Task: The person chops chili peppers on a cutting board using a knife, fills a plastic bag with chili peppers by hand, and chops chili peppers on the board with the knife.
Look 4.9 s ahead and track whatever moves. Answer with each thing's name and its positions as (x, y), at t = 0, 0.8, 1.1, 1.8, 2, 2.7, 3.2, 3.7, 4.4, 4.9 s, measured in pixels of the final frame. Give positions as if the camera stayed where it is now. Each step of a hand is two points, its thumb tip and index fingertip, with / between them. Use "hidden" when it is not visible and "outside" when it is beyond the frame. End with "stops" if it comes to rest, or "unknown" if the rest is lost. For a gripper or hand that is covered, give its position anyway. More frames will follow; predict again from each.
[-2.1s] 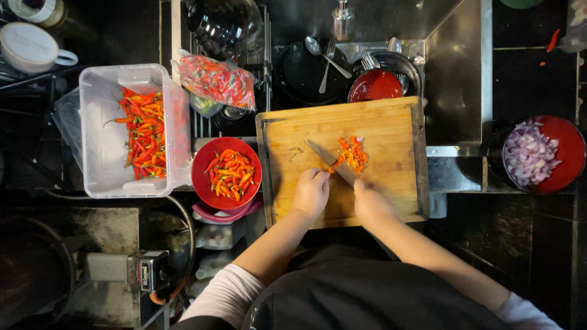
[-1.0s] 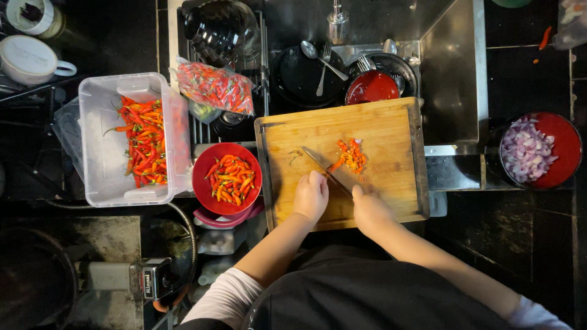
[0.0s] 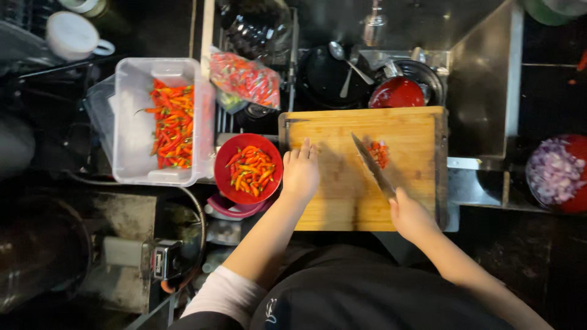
kitchen knife: (375, 170) (354, 179) (361, 179) (368, 167) (366, 170) (362, 169) (360, 166) (354, 164) (354, 164) (352, 174)
left hand: (312, 159)/(312, 143) (252, 162)/(252, 157) (261, 168)/(261, 158) (348, 175)/(349, 171) (347, 178)/(351, 171) (345, 180)/(351, 171) (346, 180)/(351, 173) (344, 183)/(349, 175) (344, 178)/(344, 174) (344, 176)/(341, 176)
right hand: (392, 201)/(398, 199) (376, 206)/(381, 204) (380, 207)/(386, 206) (389, 199)/(396, 198) (389, 201)/(394, 198) (386, 199)/(387, 196) (382, 196)/(384, 191) (383, 194)/(381, 188) (376, 195)/(378, 192) (376, 204)/(376, 197)

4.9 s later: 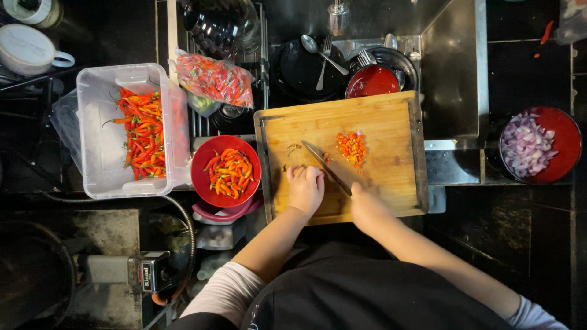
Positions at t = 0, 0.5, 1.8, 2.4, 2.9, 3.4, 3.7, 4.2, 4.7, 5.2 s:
kitchen knife: (330, 171) (357, 166) (358, 161) (345, 165) (339, 159) (338, 163) (334, 159) (339, 172) stops
left hand: (321, 174)/(318, 174) (300, 171)/(299, 164) (333, 180)/(337, 170) (333, 182)/(336, 176) (330, 183)/(335, 176) (330, 184)/(335, 175) (329, 182)/(332, 178) (328, 180)/(326, 177) (328, 179)/(325, 180) (324, 177)/(322, 177)
right hand: (356, 198)/(356, 191) (373, 196)/(378, 193) (374, 190)/(381, 189) (369, 196)/(371, 195) (364, 190)/(365, 185) (365, 191)/(365, 187) (361, 189)/(362, 187) (363, 200)/(367, 197) stops

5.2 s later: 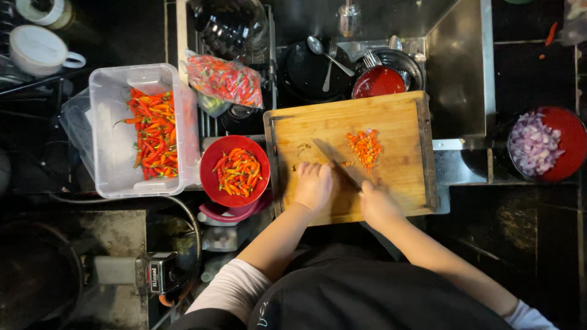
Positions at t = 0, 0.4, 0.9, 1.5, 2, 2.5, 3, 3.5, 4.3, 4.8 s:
kitchen knife: (342, 166) (364, 166) (343, 172) (344, 173) (342, 172) (347, 167) (354, 164) (353, 164) (338, 158) (344, 168)
red-orange chili pepper: hidden hidden hidden hidden hidden (301, 172) (339, 171) (343, 169) (342, 170) (339, 167)
left hand: (327, 172)/(325, 171) (266, 157)/(267, 141) (244, 167)/(243, 158) (230, 167)/(226, 153) (248, 162)/(241, 158) (300, 177)/(297, 170) (341, 180)/(332, 154) (338, 177)/(342, 170) (337, 181)/(340, 174) (339, 175)/(338, 174)
right hand: (363, 195)/(367, 192) (381, 196)/(388, 194) (364, 199)/(370, 196) (363, 198)/(369, 196) (363, 198)/(369, 196) (368, 195)/(373, 193) (376, 191)/(382, 189) (380, 195)/(381, 191) (367, 185)/(367, 180) (371, 194)/(371, 190)

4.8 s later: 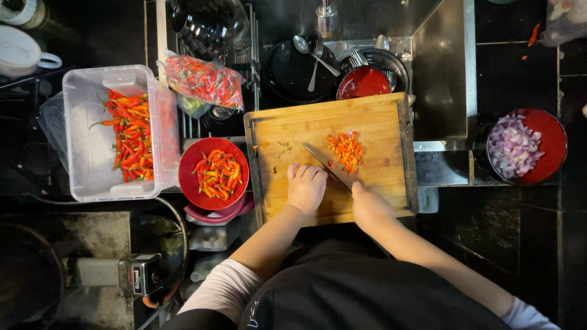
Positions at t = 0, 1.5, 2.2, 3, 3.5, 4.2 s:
left hand: (325, 176)/(324, 175) (322, 177)/(322, 176) (322, 178)/(322, 175) (231, 176)/(224, 172) (228, 161)/(225, 163) (318, 173)/(315, 169)

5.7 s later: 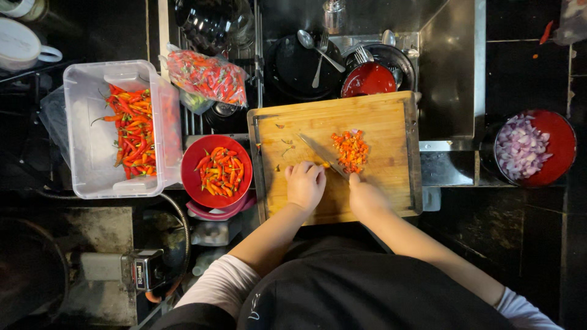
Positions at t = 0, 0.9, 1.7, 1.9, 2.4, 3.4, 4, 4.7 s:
kitchen knife: (327, 159) (327, 162) (329, 166) (326, 162) (329, 168) (343, 178) stops
left hand: (322, 173)/(322, 171) (321, 172)/(320, 172) (317, 172)/(313, 165) (316, 171)/(314, 168) (315, 172)/(312, 170) (197, 190)/(197, 176) (209, 187)/(204, 184) (243, 193)/(243, 192)
right hand: (356, 190)/(356, 181) (357, 189)/(358, 184) (350, 194)/(355, 187) (351, 193)/(356, 189) (353, 194)/(358, 192) (360, 206)/(367, 203) (360, 205)/(364, 197) (355, 206)/(362, 200)

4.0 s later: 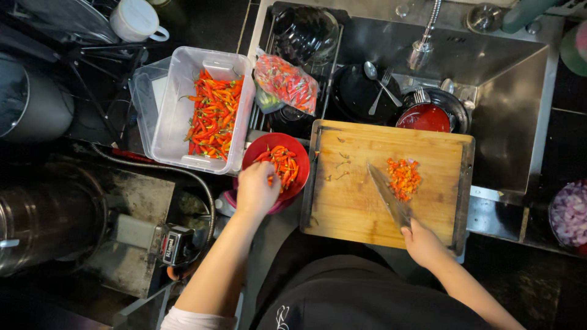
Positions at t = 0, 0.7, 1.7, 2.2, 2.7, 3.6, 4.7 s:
kitchen knife: (391, 199) (391, 196) (386, 196) (390, 195) (383, 187) (379, 185) (377, 185)
slender orange chili pepper: hidden (313, 187) (367, 190) (375, 186) (376, 187) (373, 188) (368, 187)
left hand: (275, 176)/(272, 172) (304, 188)/(303, 187) (360, 196)/(360, 196) (364, 196)/(370, 190) (368, 192)/(371, 190) (368, 193)/(370, 192) (363, 190)/(362, 187)
right hand: (403, 228)/(407, 221) (399, 227)/(405, 224) (399, 226)/(405, 222) (404, 229)/(411, 223) (398, 224)/(398, 224) (390, 219)/(392, 217) (385, 218)/(389, 217)

